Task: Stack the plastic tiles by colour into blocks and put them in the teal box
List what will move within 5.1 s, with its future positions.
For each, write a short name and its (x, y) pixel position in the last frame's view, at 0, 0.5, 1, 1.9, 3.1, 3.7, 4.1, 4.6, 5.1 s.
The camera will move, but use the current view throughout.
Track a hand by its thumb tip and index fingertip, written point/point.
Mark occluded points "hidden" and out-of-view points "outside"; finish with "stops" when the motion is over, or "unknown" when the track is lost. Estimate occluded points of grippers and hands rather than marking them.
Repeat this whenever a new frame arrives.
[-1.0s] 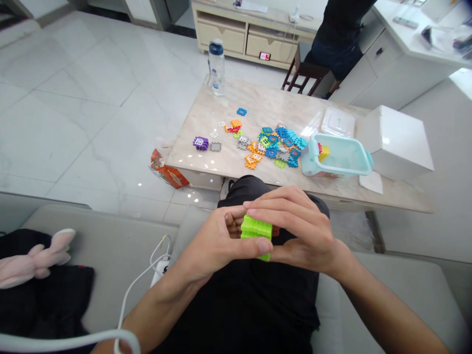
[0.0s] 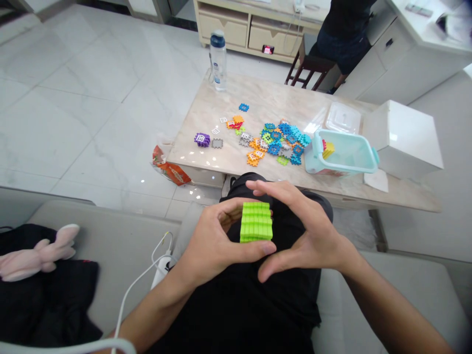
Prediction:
stack of lime green tiles: (256, 222) (262, 238) (265, 236) (271, 246) (269, 248) (268, 253) (256, 218) (251, 209) (268, 219)
left hand: (280, 255)/(270, 210) (274, 259)/(265, 210) (275, 261)/(264, 207) (287, 267)/(278, 241) (293, 276)/(268, 252) (292, 284)/(273, 252) (269, 229)/(261, 206) (256, 218)/(250, 201) (263, 229)/(275, 208)
right hand: (258, 273)/(255, 190) (252, 281)/(259, 208) (264, 296)/(268, 211) (263, 264)/(262, 230) (265, 262)/(256, 235) (271, 257)/(257, 245) (268, 218)/(253, 203) (267, 229)/(279, 184) (250, 229)/(267, 195)

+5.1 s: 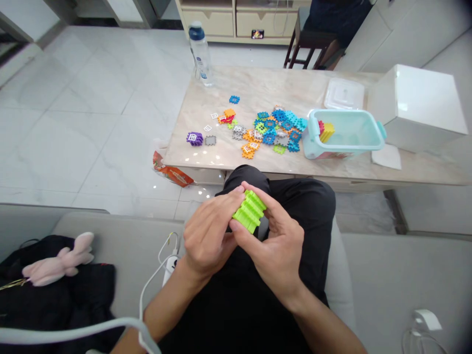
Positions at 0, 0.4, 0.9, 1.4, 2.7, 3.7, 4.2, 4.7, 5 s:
stack of lime green tiles: (249, 211) (243, 215) (225, 198) (213, 157) (219, 145) (224, 150) stops
left hand: (246, 222)/(251, 199) (245, 227)/(242, 204) (233, 203)/(220, 192) (218, 156)/(216, 153) (224, 142)/(223, 147) (235, 148)/(223, 149) (234, 151)/(222, 148) (232, 136)/(222, 132) (274, 200)/(284, 181)
right hand: (232, 223)/(247, 186) (224, 231)/(244, 186) (232, 211)/(233, 187) (216, 161)/(218, 158) (221, 144)/(223, 147) (278, 158)/(274, 158) (277, 162)/(272, 164) (279, 163)/(274, 164) (279, 161)/(276, 159)

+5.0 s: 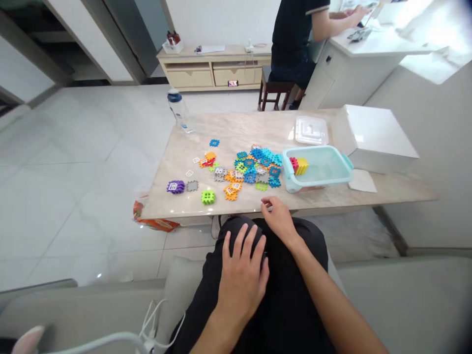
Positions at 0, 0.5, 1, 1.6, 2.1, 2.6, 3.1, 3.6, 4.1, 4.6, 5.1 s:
lime green tile: (262, 186) (258, 187) (256, 193) (253, 194) (260, 183) (249, 206) (244, 230) (227, 233) (230, 231) (240, 192) (235, 193)
lime green tile: (240, 168) (240, 168) (240, 168) (240, 168) (240, 168) (240, 168) (240, 168) (240, 168) (239, 160) (265, 184) (246, 191)
left hand: (261, 257)/(268, 235) (239, 253)/(248, 238) (244, 252)/(254, 238) (242, 254)/(256, 246) (248, 238)/(254, 227) (244, 222)/(237, 214) (239, 232)/(235, 240) (221, 237)/(220, 242) (225, 236)/(224, 239) (245, 194)/(239, 196) (238, 195)/(236, 192)
right hand: (263, 203)/(261, 200) (258, 193)/(256, 191) (261, 195)/(259, 196) (259, 199)/(255, 196) (259, 189)/(261, 192) (256, 207)/(250, 210) (251, 189)/(250, 189) (236, 172)/(241, 167) (235, 163)/(242, 159) (268, 181)/(269, 185) (249, 194)/(246, 203)

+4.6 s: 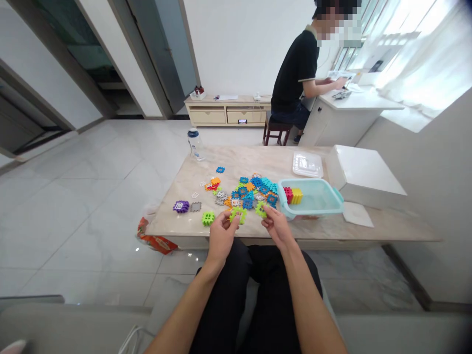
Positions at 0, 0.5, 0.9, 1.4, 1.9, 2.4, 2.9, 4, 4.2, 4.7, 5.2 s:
lime green tile: (237, 214) (234, 215) (235, 218) (236, 219) (241, 218) (247, 221) (244, 218) (241, 220) (244, 221) (246, 226) (205, 250)
lime green tile: (261, 209) (243, 214) (242, 217) (240, 217) (243, 217) (247, 220) (245, 217) (243, 219) (245, 220) (247, 225) (205, 250)
left hand: (241, 216)/(236, 218) (235, 216)/(234, 214) (241, 219)/(238, 217) (235, 218)/(237, 218) (240, 220)/(242, 225) (250, 222)/(250, 226) (249, 221)/(244, 217) (244, 219)/(239, 221) (246, 219)/(241, 221) (251, 227)/(248, 226) (215, 251)/(217, 249)
right hand: (263, 206)/(265, 211) (245, 216)/(242, 226) (245, 218)/(245, 217) (244, 221)/(243, 217) (246, 219)/(244, 215) (253, 215)/(251, 216) (249, 215)/(252, 216) (249, 220)/(248, 219) (250, 220)/(248, 219) (252, 232)/(252, 225) (210, 260)/(198, 246)

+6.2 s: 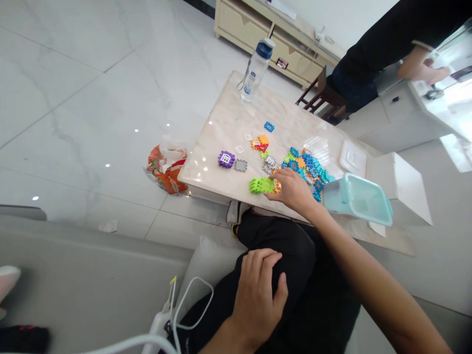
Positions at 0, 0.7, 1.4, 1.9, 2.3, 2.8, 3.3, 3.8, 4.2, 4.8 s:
lime green tile: (264, 154) (264, 154) (264, 154) (264, 154) (264, 154) (264, 154) (264, 153) (293, 160) (349, 255) (318, 261)
left hand: (279, 276)/(283, 256) (273, 271)/(279, 256) (266, 266)/(272, 250) (290, 272)/(300, 261) (308, 271)/(316, 261) (296, 260)/(299, 258) unknown
right hand: (265, 193)/(268, 182) (260, 191)/(264, 183) (265, 188)/(272, 171) (335, 246)/(331, 242) (342, 255)/(339, 246) (292, 173)/(286, 172) (261, 158)/(267, 150) (290, 159)/(291, 160) (362, 260)/(348, 249) (296, 171)/(294, 160)

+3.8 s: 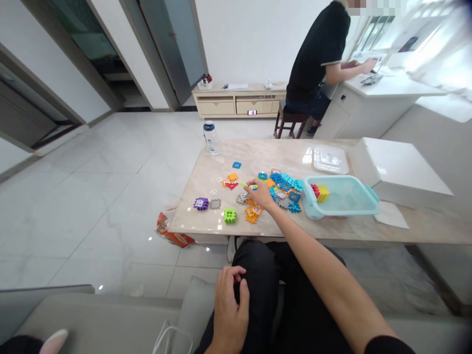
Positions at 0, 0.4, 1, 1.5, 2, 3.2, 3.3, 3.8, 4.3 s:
lime green tile: (249, 187) (281, 258) (259, 273) (256, 266) (256, 266) (269, 255) (268, 257) (247, 254) (258, 215)
lime green tile: (261, 182) (261, 182) (261, 182) (260, 183) (250, 186) (251, 188) (250, 189) (267, 188) (276, 197)
left hand: (241, 280)/(245, 275) (276, 264)/(271, 253) (257, 268)/(259, 282) (254, 261)/(256, 272) (255, 262)/(256, 271) (268, 253)/(271, 262) (266, 252)/(268, 261) (250, 246)/(249, 256) (263, 214)/(256, 209)
right hand: (246, 187)/(248, 187) (287, 260)/(287, 253) (262, 193)/(260, 184) (259, 185)/(261, 183) (250, 190)/(251, 184) (256, 190)/(253, 184) (254, 190)/(252, 186) (270, 187)/(269, 195) (279, 205)/(278, 200)

